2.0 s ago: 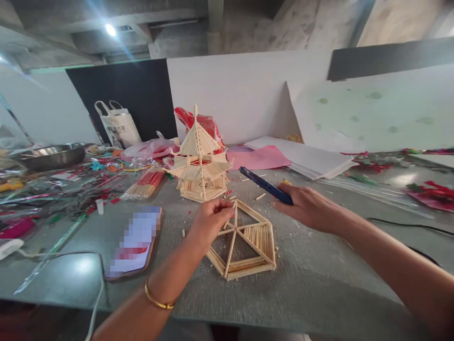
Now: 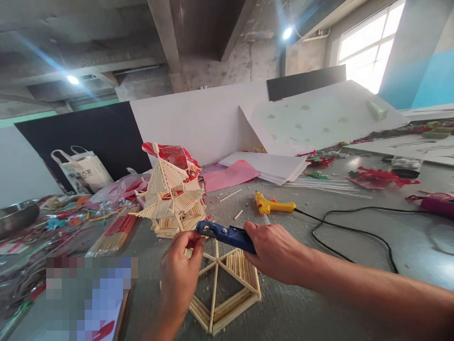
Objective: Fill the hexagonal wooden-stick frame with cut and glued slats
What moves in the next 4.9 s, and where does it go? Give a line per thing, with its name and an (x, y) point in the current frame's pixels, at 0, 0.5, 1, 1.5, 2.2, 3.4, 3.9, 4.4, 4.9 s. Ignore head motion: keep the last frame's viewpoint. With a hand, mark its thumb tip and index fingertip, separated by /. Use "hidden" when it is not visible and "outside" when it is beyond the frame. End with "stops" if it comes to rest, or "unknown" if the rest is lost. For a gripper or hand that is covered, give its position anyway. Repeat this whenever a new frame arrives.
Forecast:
blue-handled cutters: (228, 235) (231, 233) (229, 236) (232, 237) (232, 236) (233, 235) (231, 234) (230, 233) (230, 206)
short wooden slat: (200, 238) (203, 235) (201, 235) (201, 237) (200, 236) (204, 237) (207, 236) stops
left hand: (201, 238)/(200, 239) (204, 237)/(202, 238) (201, 238)/(202, 239) (201, 237)/(197, 241) (203, 238)/(199, 243) (211, 236)/(206, 240) (213, 237)/(208, 240) (214, 239)/(208, 241) (216, 240)/(210, 241)
right hand: (247, 248)/(251, 243) (250, 243)/(251, 239) (246, 245)/(252, 248) (250, 247)/(251, 244) (250, 247)/(250, 244) (251, 244)/(250, 241) (250, 247)/(249, 243) (251, 244)/(249, 241) (229, 217)/(238, 212)

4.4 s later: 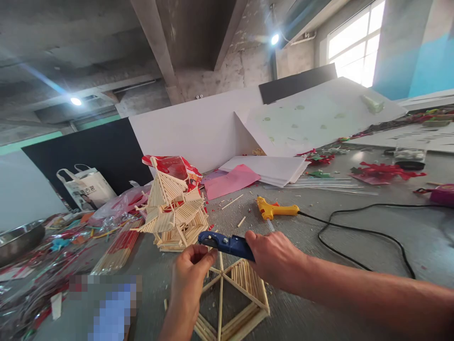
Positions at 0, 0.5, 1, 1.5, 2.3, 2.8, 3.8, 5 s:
blue-handled cutters: (229, 244) (228, 216) (221, 206) (226, 208) stops
yellow hot glue gun: (268, 209) (268, 209) (268, 209) (265, 212) (271, 196) (261, 243) (262, 250) (260, 224)
short wooden slat: (209, 250) (210, 247) (209, 251) (221, 275) (223, 230) (214, 235) (215, 237) (209, 230)
left hand: (215, 251)/(209, 253) (217, 253)/(211, 253) (214, 257)/(212, 256) (225, 271)/(223, 270) (225, 237)/(223, 235) (216, 236)/(214, 237) (217, 238)/(217, 238) (210, 235)/(207, 234)
right hand: (253, 254)/(252, 250) (231, 226)/(239, 220) (221, 213)/(228, 204) (279, 220)/(277, 218) (267, 202)/(271, 198) (263, 243)/(269, 242) (264, 245)/(274, 248) (262, 225)/(266, 224)

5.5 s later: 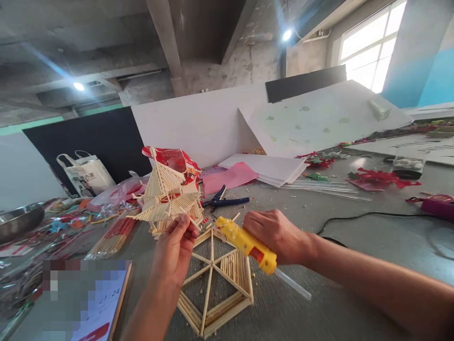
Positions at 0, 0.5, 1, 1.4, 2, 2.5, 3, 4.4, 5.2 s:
yellow hot glue gun: (247, 243) (246, 262) (246, 262) (246, 263) (246, 261) (246, 219) (258, 209) stops
short wooden slat: (194, 224) (198, 226) (198, 226) (198, 226) (198, 226) (200, 230) (221, 281) (225, 292) (224, 295)
left hand: (190, 216)/(188, 218) (190, 221)/(192, 220) (189, 221)/(193, 220) (189, 222)/(192, 220) (190, 222)/(192, 222) (198, 223)/(197, 228) (226, 283)/(222, 287) (225, 295)/(225, 303) (224, 295)/(223, 304)
right hand: (249, 239)/(254, 240) (246, 254)/(253, 255) (246, 252)/(253, 255) (246, 252)/(252, 256) (247, 251)/(253, 255) (251, 221)/(254, 218) (265, 217)/(265, 211) (268, 217)/(267, 213) (268, 217)/(268, 214)

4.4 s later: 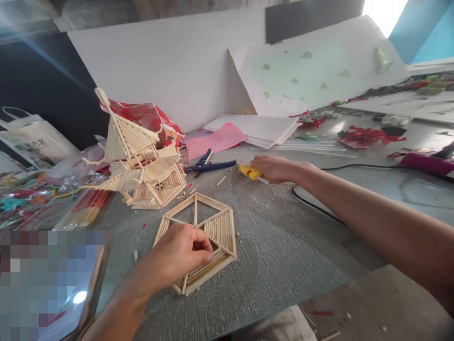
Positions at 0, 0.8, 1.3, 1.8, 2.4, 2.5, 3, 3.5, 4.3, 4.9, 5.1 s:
left hand: (209, 257)/(209, 262) (209, 256)/(207, 263) (208, 254)/(208, 262) (208, 253)/(208, 258) (206, 254)/(209, 260) (208, 254)/(209, 260) (205, 251)/(210, 258) (205, 253)/(210, 259) (206, 254)/(209, 262) (201, 257)/(206, 263) (198, 258)/(205, 263)

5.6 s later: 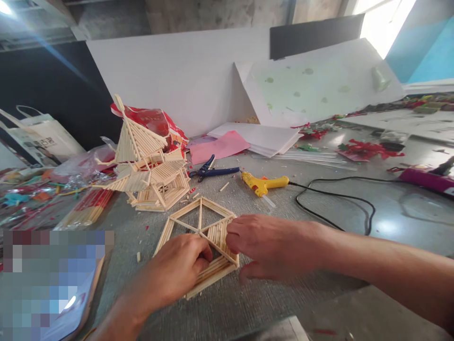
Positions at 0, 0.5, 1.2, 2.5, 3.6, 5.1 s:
left hand: (202, 261)/(210, 267) (202, 261)/(210, 268) (208, 258)/(212, 266) (177, 226)/(175, 223) (172, 229)/(170, 228) (163, 226)/(167, 224)
right hand: (241, 276)/(238, 257) (237, 272)/(233, 258) (236, 268)/(234, 261) (228, 216)/(231, 216) (203, 273)/(205, 277) (227, 208)/(230, 212)

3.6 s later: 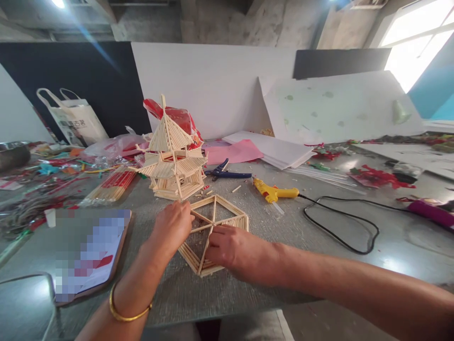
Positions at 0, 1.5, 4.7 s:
hexagonal wooden-stick frame: (212, 234) (216, 236) (219, 284)
right hand: (216, 257)/(217, 261) (241, 206)/(242, 211) (203, 245)/(201, 241)

